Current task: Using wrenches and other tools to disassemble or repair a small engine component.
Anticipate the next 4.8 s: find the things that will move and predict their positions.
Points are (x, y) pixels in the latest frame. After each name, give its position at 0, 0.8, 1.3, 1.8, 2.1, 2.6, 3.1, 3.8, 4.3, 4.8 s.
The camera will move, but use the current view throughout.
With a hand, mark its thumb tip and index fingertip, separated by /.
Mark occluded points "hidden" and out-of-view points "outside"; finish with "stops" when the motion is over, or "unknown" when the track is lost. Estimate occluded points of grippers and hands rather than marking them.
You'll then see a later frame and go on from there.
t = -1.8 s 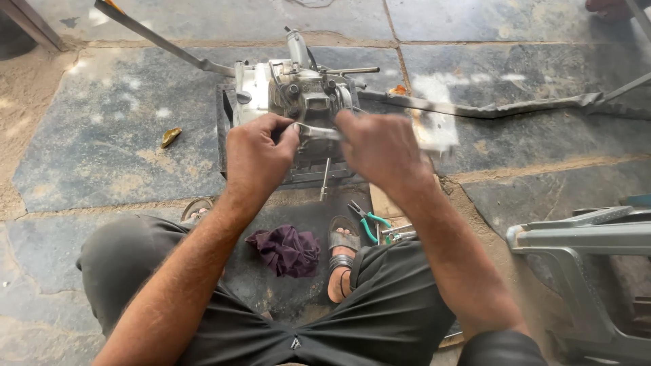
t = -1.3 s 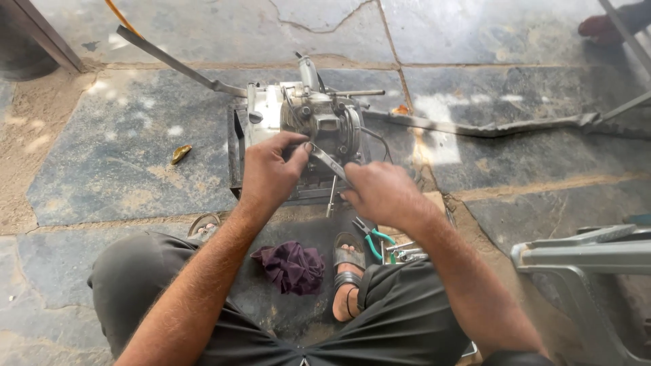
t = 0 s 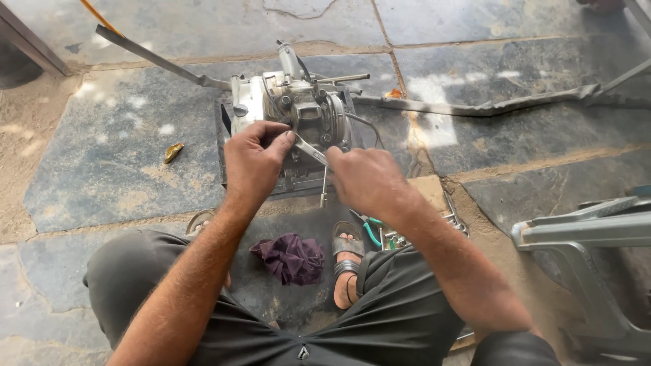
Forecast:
silver double-ended ring wrench: (348, 173) (361, 142) (370, 123) (358, 112) (366, 136) (358, 150) (358, 168) (386, 126) (388, 52) (380, 122)
left hand: (289, 134)/(285, 132) (288, 132)/(285, 133) (291, 133)/(290, 129) (289, 132)/(288, 133) (298, 131)/(295, 133) (299, 132)/(294, 133) (301, 128)/(296, 133) (310, 107)/(305, 107) (329, 84)/(320, 85) (327, 81)/(320, 81)
right hand: (336, 174)/(343, 168) (356, 147)/(354, 138) (357, 127)/(351, 127) (341, 126)/(353, 115) (336, 148)/(356, 140) (335, 147)/(358, 156) (328, 157)/(346, 167) (367, 124)/(356, 115) (373, 58)/(362, 60) (357, 117)/(355, 105)

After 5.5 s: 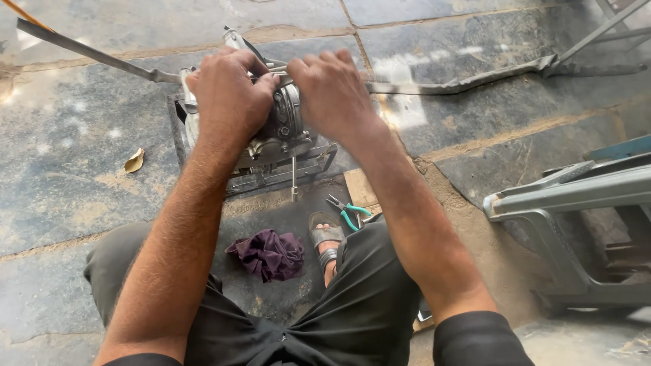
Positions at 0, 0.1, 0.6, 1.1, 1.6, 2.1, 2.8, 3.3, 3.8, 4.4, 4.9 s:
silver double-ended ring wrench: (341, 89) (331, 113) (344, 56) (319, 129) (334, 64) (345, 60) (348, 65) (314, 130) (336, 32) (330, 114) (335, 107)
left hand: (274, 78)/(263, 81) (273, 78)/(264, 78) (267, 73)/(257, 71) (270, 72)/(263, 69) (263, 71)/(253, 70) (266, 74)/(259, 71) (268, 72)/(260, 70) (266, 72)/(261, 70) (266, 73)/(258, 73) (263, 73)/(255, 71) (266, 86)/(259, 81)
right hand: (308, 83)/(299, 79) (310, 106)/(299, 84) (324, 65)/(310, 60) (300, 114)/(303, 104) (303, 61)/(294, 60) (306, 73)/(302, 70) (310, 74)/(306, 74) (296, 112)/(301, 105) (307, 58)/(297, 55) (302, 99)/(302, 95) (308, 93)/(306, 84)

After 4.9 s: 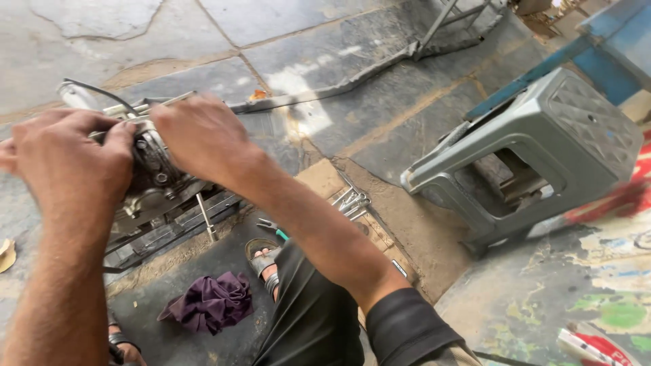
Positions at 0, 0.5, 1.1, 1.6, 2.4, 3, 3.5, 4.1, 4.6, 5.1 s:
silver double-ended ring wrench: (209, 137) (193, 89) (200, 118) (199, 155) (192, 107) (175, 77) (198, 150) (177, 189) (175, 81) (200, 134)
left hand: (119, 136)/(110, 133) (113, 130)/(106, 137) (107, 124)/(99, 128) (114, 126)/(103, 124) (116, 127)/(103, 129) (111, 126)/(98, 129) (110, 127)/(101, 127) (109, 126)/(98, 125) (114, 128)/(100, 131) (112, 123)/(99, 123)
right hand: (172, 131)/(168, 122) (156, 108)/(142, 108) (162, 122)/(156, 120) (166, 141)/(166, 140) (156, 113)/(149, 116) (150, 103)/(130, 101) (160, 142)/(162, 139) (153, 162)/(159, 150) (156, 108)/(133, 102) (165, 135)/(160, 131)

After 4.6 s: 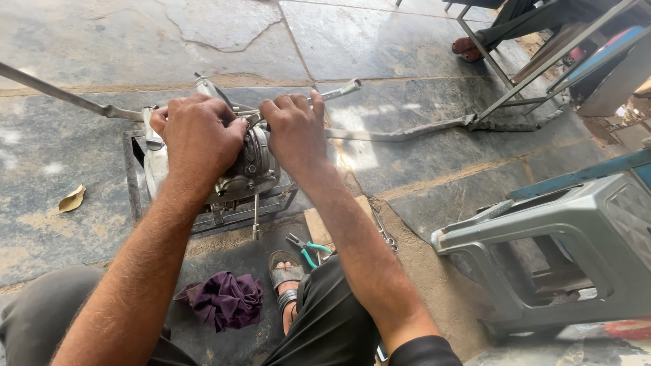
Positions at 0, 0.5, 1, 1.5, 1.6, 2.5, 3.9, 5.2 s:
silver double-ended ring wrench: (301, 104) (303, 149) (296, 162) (308, 114) (300, 105) (306, 130) (306, 103) (299, 170)
right hand: (278, 119)/(265, 110) (276, 142)/(274, 138) (273, 146)/(274, 141) (278, 133)/(265, 114) (277, 120)/(263, 110) (280, 134)/(268, 118) (278, 114)/(263, 106) (276, 157)/(272, 141)

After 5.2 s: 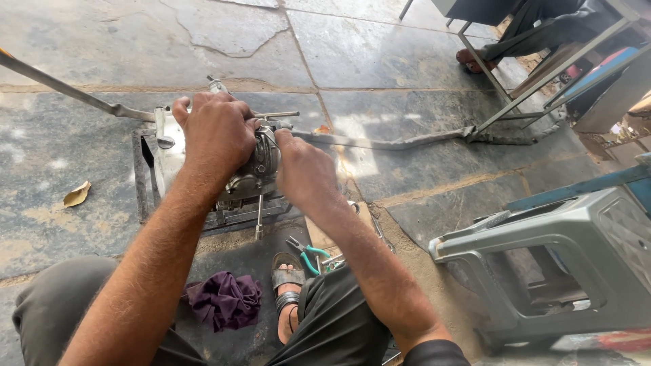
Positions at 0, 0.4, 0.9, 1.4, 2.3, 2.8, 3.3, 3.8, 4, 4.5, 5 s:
silver double-ended ring wrench: (305, 168) (321, 116) (300, 163) (321, 122) (298, 167) (321, 116) (315, 144) (291, 174) (310, 147) (297, 172) (317, 106)
right hand: (284, 155)/(280, 139) (296, 116)/(280, 109) (281, 155)/(282, 143) (296, 121)/(287, 121) (275, 154)/(279, 144) (292, 127)/(284, 118) (290, 135)/(284, 129) (273, 155)/(280, 148) (288, 141)/(283, 132) (279, 151)/(280, 143) (291, 119)/(279, 111)

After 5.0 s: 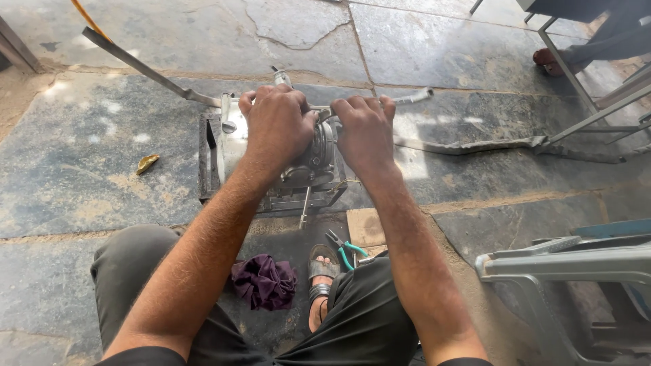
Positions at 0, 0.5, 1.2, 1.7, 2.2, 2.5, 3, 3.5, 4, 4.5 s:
silver double-ended ring wrench: (372, 105) (363, 147) (352, 160) (362, 153) (380, 110) (354, 152) (377, 111) (357, 157) (337, 171) (376, 109)
right hand: (344, 116)/(334, 107) (335, 130)/(330, 119) (333, 140)/(331, 132) (335, 142)/(330, 134) (346, 115)/(331, 105) (334, 137)/(331, 133) (344, 116)/(329, 105) (334, 135)/(333, 126) (330, 144)/(334, 137) (345, 118)/(333, 109)

